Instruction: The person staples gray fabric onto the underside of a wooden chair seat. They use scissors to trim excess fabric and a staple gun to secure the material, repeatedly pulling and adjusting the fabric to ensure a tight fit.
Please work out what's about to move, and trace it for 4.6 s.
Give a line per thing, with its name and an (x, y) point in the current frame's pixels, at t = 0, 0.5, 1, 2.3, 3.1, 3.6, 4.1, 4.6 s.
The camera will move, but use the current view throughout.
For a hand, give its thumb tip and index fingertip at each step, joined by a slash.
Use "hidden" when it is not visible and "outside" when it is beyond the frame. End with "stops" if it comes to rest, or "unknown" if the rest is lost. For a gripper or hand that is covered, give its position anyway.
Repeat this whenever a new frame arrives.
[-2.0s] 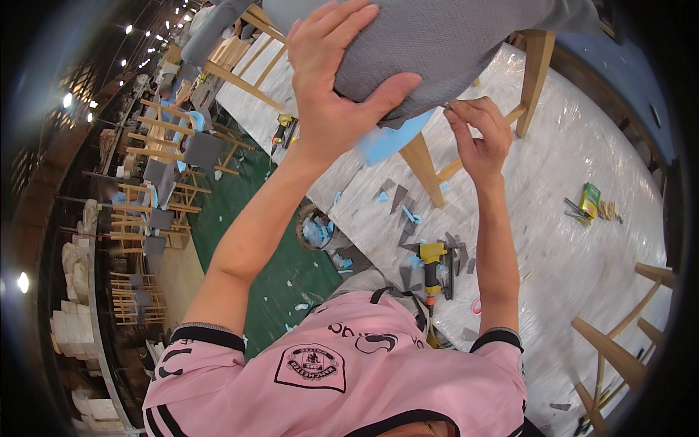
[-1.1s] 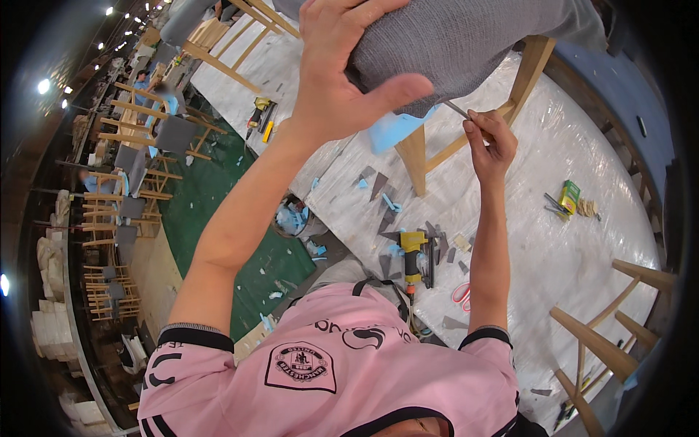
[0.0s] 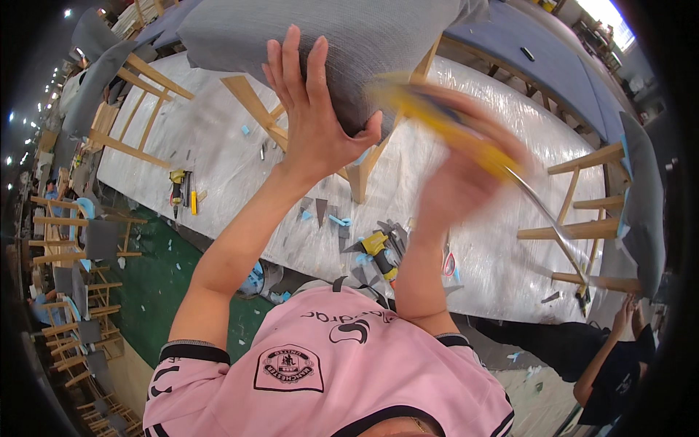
yellow-handled long screwdriver: (497, 164) (401, 138) (405, 137) (391, 145) (426, 225) stops
yellow pneumatic staple gun: (381, 252) (381, 252) (381, 252) (381, 252) (377, 248) (383, 229) (443, 149) (426, 140)
left hand: (381, 114)/(319, 41) (374, 99)/(365, 29) (378, 91)/(377, 26) (372, 101)/(322, 31) (369, 117)/(325, 87) (377, 111)/(330, 82) (367, 112)/(337, 86) (358, 112)/(341, 96)
right hand: (490, 147)/(505, 139) (368, 121)/(362, 139) (359, 126)/(366, 152) (362, 135)/(356, 156) (373, 259)/(381, 238) (380, 240)/(394, 218) (423, 170)/(418, 138) (399, 163)/(395, 132)

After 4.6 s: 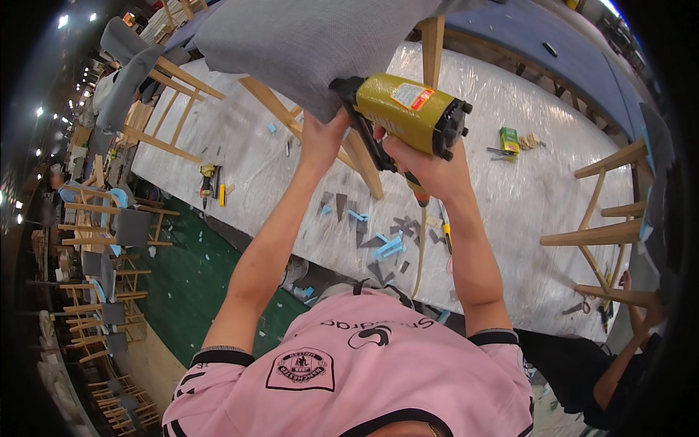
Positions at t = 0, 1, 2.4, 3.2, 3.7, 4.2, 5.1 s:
yellow pneumatic staple gun: (400, 120) (473, 256) stops
black smartphone: hidden hidden hidden hidden hidden (442, 320) (439, 302)
left hand: (353, 102)/(340, 89) (324, 138)/(314, 117) (281, 121)/(213, 104) (359, 279)/(357, 272) (378, 273)/(378, 265) (361, 275)/(358, 271) (368, 267)/(368, 259)
right hand: (382, 145)/(380, 117) (451, 202)/(457, 187) (440, 263)/(445, 251) (425, 306)/(421, 294) (426, 297)/(430, 286) (457, 329)/(456, 326) (460, 303)/(453, 304)

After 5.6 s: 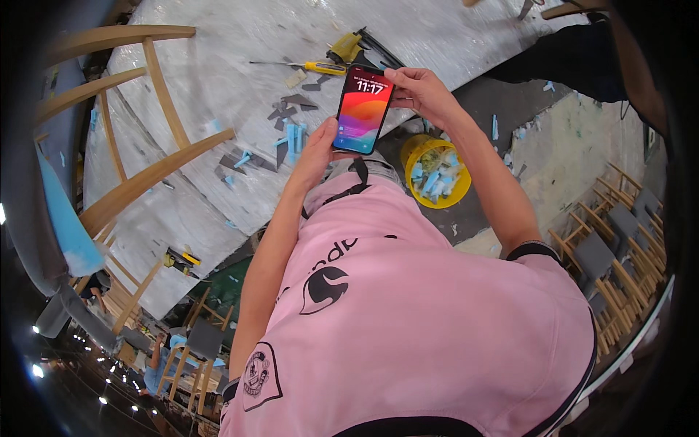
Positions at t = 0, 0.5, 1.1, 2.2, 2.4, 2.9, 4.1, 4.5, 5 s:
red and white scissors: (356, 80) (356, 80) (356, 80) (356, 80) (356, 80) (356, 80) (322, 101) (126, 186) (116, 181)
black smartphone: (363, 110) (343, 112) (352, 118) (405, 181) (398, 182) (378, 163) hidden hidden hidden
left hand: (331, 120)/(348, 121) (317, 122)/(335, 123) (332, 132)/(337, 125) (378, 159)/(377, 153) (380, 160)/(379, 152) (365, 159)/(361, 155) (68, 289)/(66, 254) (90, 240)/(100, 232) (85, 253)/(90, 231)
right hand: (388, 72)/(380, 80) (363, 91)/(358, 83) (374, 74)/(369, 102) (437, 188)/(432, 178) (415, 193)/(418, 177) (380, 176)/(376, 153) (317, 113)/(310, 89) (138, 210)/(111, 185) (134, 200)/(113, 186)

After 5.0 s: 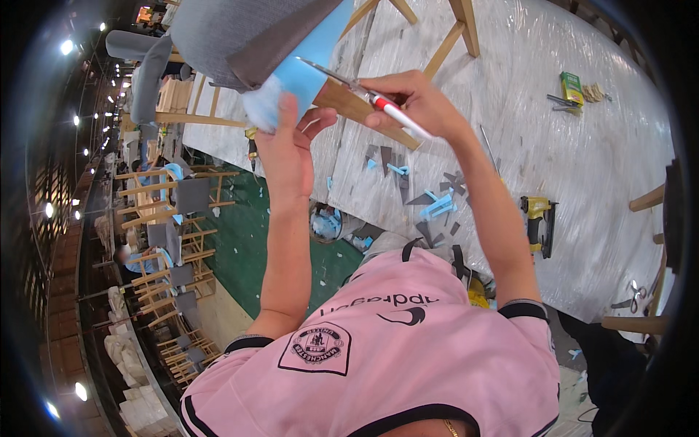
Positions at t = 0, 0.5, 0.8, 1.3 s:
red and white scissors: (374, 98) (328, 50) (337, 37) (480, 194)
left hand: (278, 93)/(297, 81) (267, 92)/(288, 74) (286, 88)/(291, 75) (221, 189)/(224, 159)
right hand: (364, 128)/(352, 84) (398, 55)/(399, 49) (414, 54)/(399, 42) (473, 196)/(482, 186)

